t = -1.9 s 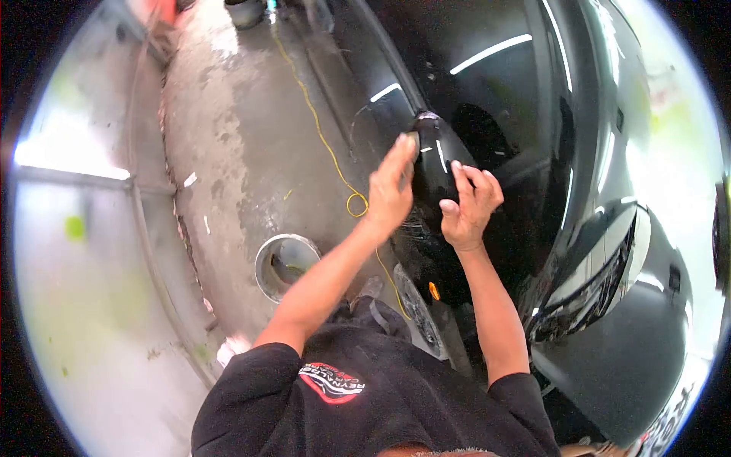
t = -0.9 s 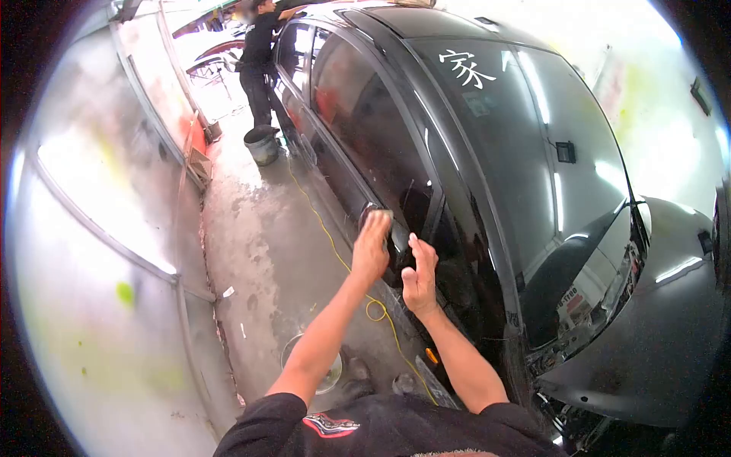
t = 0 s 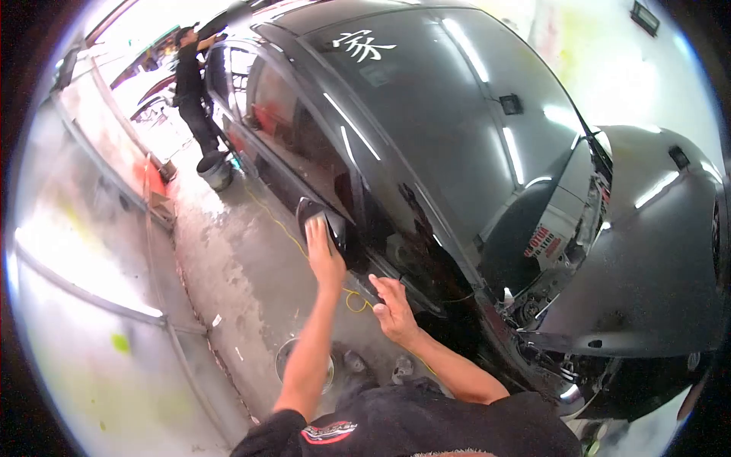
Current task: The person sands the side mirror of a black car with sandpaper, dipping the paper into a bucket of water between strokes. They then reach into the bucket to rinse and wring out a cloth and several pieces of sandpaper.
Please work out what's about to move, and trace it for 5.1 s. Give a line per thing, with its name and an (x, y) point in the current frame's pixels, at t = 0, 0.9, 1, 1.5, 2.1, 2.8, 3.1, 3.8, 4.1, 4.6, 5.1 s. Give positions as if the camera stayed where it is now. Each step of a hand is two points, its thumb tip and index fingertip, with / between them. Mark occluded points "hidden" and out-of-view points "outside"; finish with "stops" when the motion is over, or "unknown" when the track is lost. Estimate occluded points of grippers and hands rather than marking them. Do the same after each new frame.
folded grey sandpaper: (320, 222) (285, 238) (288, 248) (301, 245) (303, 225) (307, 201) (317, 218) (310, 214) (307, 212) (302, 209) (319, 217)
left hand: (329, 238)/(320, 219) (290, 229)/(297, 219) (288, 234)/(295, 223) (295, 231)/(307, 226) (295, 223)/(308, 218) (311, 215)/(309, 201) (321, 234)/(317, 218) (297, 225)/(299, 219) (298, 202)/(315, 201) (306, 224)/(300, 206) (321, 241)/(323, 217)
right hand: (373, 306)/(373, 278) (307, 224)/(323, 198) (305, 226)/(322, 198) (307, 224)/(323, 200) (309, 222)/(325, 198) (312, 223)/(326, 199) (313, 223)/(328, 198) (308, 225)/(326, 201) (307, 225)/(326, 197) (316, 221)/(326, 199) (318, 215)/(323, 193)

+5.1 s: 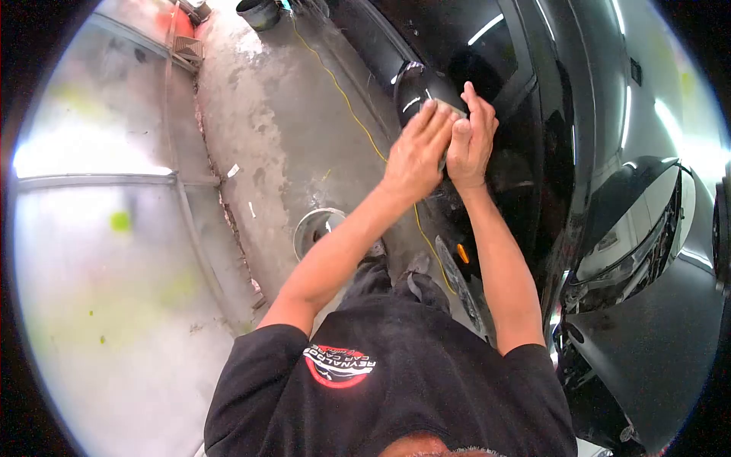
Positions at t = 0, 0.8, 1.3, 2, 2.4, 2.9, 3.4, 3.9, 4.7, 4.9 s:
folded grey sandpaper: (448, 112) (455, 150) (449, 120) (402, 76) (399, 78) (398, 101) (407, 134) (351, 220) (321, 269) (321, 266)
left hand: (436, 144)/(456, 117) (440, 175)/(472, 153) (436, 132)/(467, 105) (402, 84)/(414, 66) (404, 92)/(413, 66) (408, 121)/(400, 95) (417, 151)/(411, 126) (289, 152)/(297, 140) (321, 268)/(325, 267) (320, 265)/(323, 264)
right hand: (458, 116)/(469, 85) (485, 244)/(480, 204) (476, 252)/(476, 219) (482, 251)/(478, 219) (470, 246)/(462, 213) (474, 247)/(463, 216) (466, 248)/(452, 216) (366, 242)/(361, 231) (336, 224)/(343, 216) (340, 230)/(346, 223)

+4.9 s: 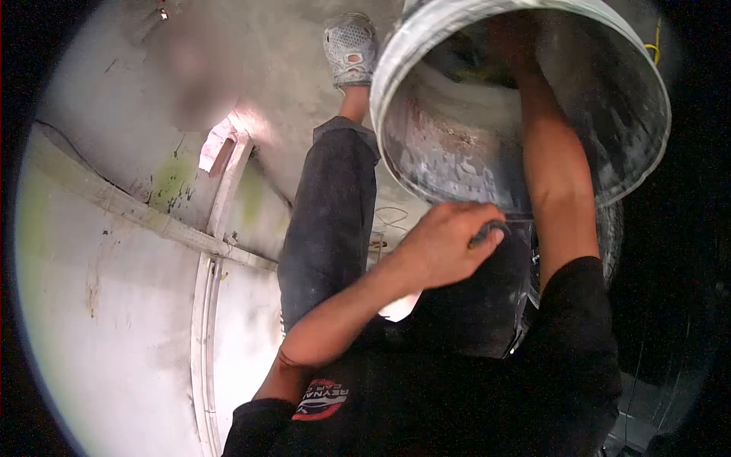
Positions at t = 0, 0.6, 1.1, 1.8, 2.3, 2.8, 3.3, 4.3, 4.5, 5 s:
folded grey sandpaper: (488, 232) (475, 200) (468, 236) (469, 234) (474, 218) (472, 208) (477, 225) (478, 221) (474, 231) (471, 207)
pink cloth: hidden hidden hidden hidden (475, 116) (513, 114) (496, 101) (472, 84) (517, 90) (542, 36)
yellow-green cloth: hidden hidden hidden hidden hidden hidden hidden (509, 110) (519, 116) (553, 141)
bunch of grey and yellow sandpaper: (474, 63) (461, 103) (485, 137) (470, 87) (471, 106) (536, 112) (490, 77) (487, 150) (510, 168) (479, 75)
left hand: (493, 234)/(496, 221) (473, 193)/(480, 184) (481, 218)/(476, 208) (481, 233)/(475, 227) (486, 210)/(480, 204) (484, 207)/(485, 201) (489, 226)/(484, 223) (487, 210)/(484, 210) (492, 208)/(489, 207) (502, 186)/(491, 161)
right hand: (490, 15)/(506, 9) (486, 86)/(468, 85) (491, 137)/(480, 144) (472, 35)/(479, 25) (475, 63)/(462, 57) (546, 81)/(516, 77) (514, 32)/(516, 28) (486, 83)/(474, 79) (544, 96)/(521, 79) (563, 126)/(550, 106)

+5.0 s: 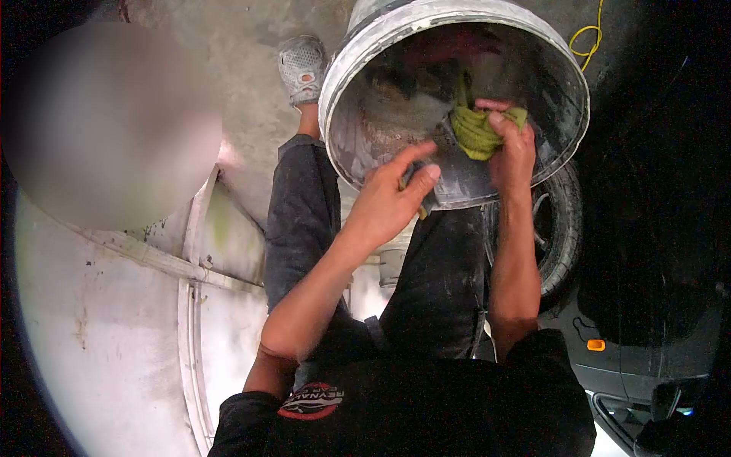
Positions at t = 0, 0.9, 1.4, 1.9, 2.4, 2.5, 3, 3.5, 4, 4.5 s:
folded grey sandpaper: (416, 197) (424, 206) (424, 203) (401, 177) (402, 218) (402, 217) (398, 231) (396, 246) (384, 254) (385, 252)
pink cloth: (451, 48) (451, 48) (448, 74) (444, 100) (463, 189) (455, 188) (458, 181) (459, 222) (438, 219) (439, 229)
yellow-green cloth: (480, 128) (412, 72) (412, 72) (412, 72) (412, 72) (412, 72) (412, 72) (412, 72) hidden hidden
bunch of grey and yellow sandpaper: (417, 82) (417, 82) (417, 82) (455, 135) (432, 118) (427, 120) (436, 134) (466, 170) (449, 190) (455, 195)
left hand: (439, 174)/(430, 155) (429, 194)/(428, 192) (429, 193)/(432, 190) (410, 138)/(400, 121) (406, 141)/(425, 143) (418, 154)/(414, 144) (417, 185)/(419, 165) (442, 209)/(453, 187) (420, 218)/(437, 199) (430, 218)/(444, 201)
right hand: (491, 114)/(479, 100) (458, 109)/(457, 97) (402, 39)/(409, 25) (458, 104)/(439, 93) (469, 210)/(446, 172) (513, 160)/(482, 138) (395, 31)/(411, 18) (387, 62)/(385, 66) (371, 53)/(367, 36) (410, 51)/(381, 56)

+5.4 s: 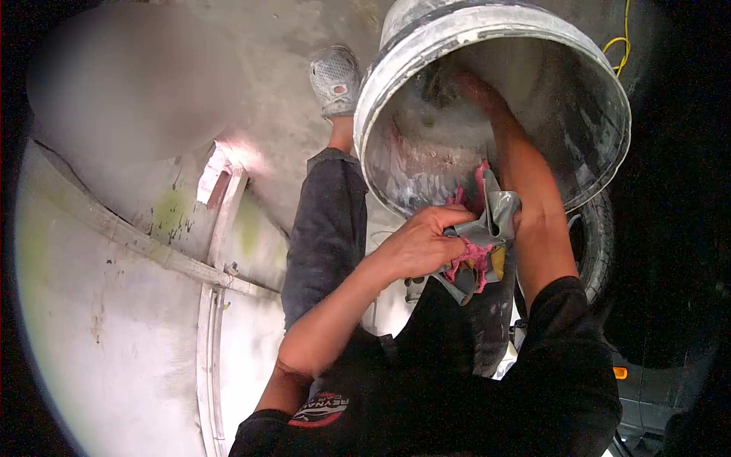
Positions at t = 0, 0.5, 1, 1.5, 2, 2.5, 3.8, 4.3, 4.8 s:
pink cloth: (468, 251) (470, 250) (475, 256) (473, 255) (474, 244) (472, 249) (471, 274) (470, 229) (470, 233)
yellow-green cloth: hidden (444, 83) (500, 104) (485, 104) (466, 70) (466, 70) (466, 70) hidden hidden
bunch of grey and yellow sandpaper: (489, 226) (494, 221) (495, 213) (486, 218) (491, 222) (484, 221) (477, 250) (486, 246) (485, 244)
grey and yellow sandpaper sheets: (450, 106) (450, 113) (463, 133) (513, 104) (453, 111) stops
left hand: (470, 247)/(483, 235) (469, 246)/(486, 233) (465, 245)/(483, 229) (467, 246)/(482, 231) (464, 254)/(481, 238) (461, 251)/(480, 237) (468, 266)/(477, 256) (463, 265)/(475, 250) (459, 262)/(476, 249)
right hand: (443, 77)/(444, 72) (451, 76)/(443, 75) (517, 95)/(496, 83) (491, 109)/(496, 82) (466, 32)/(477, 14) (445, 66)/(437, 58) (435, 196)/(419, 184) (458, 33)/(460, 17) (427, 68)/(423, 57)

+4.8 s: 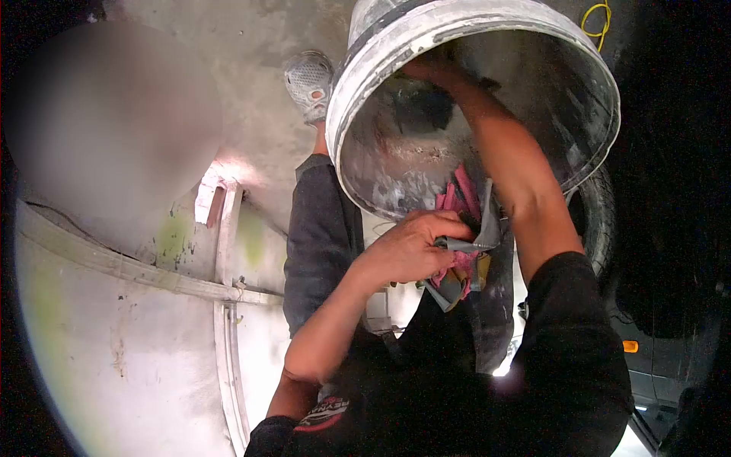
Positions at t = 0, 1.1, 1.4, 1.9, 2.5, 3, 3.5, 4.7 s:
pink cloth: (460, 228) (458, 219) hidden hidden hidden hidden (429, 192) (446, 181)
yellow-green cloth: hidden (532, 199) (442, 202) (439, 214) (432, 187) (451, 208) (456, 228) (473, 245)
bunch of grey and yellow sandpaper: (480, 234) (448, 185) (415, 197) (395, 209) (397, 195) (394, 198) (419, 221) (455, 227)
grey and yellow sandpaper sheets: (423, 105) (488, 160) (479, 180) (480, 184) (478, 178) (470, 193) (487, 240) (500, 250)
grey and yellow sandpaper sheets: hidden hidden hidden hidden (471, 58) hidden hidden (479, 92)
left hand: (452, 260)/(469, 244) (442, 216)/(440, 158) (428, 199)/(449, 180) (425, 215)/(423, 175) (427, 211)/(425, 175) (450, 216)/(441, 196) (457, 251)/(456, 215) (465, 256)/(470, 226)
right hand: (402, 59)/(397, 48) (555, 193)/(527, 170) (438, 287)/(460, 271) (463, 282)/(477, 272) (457, 293)/(466, 259) (490, 103)/(501, 92) (395, 59)/(397, 39) (500, 36)/(458, 29)

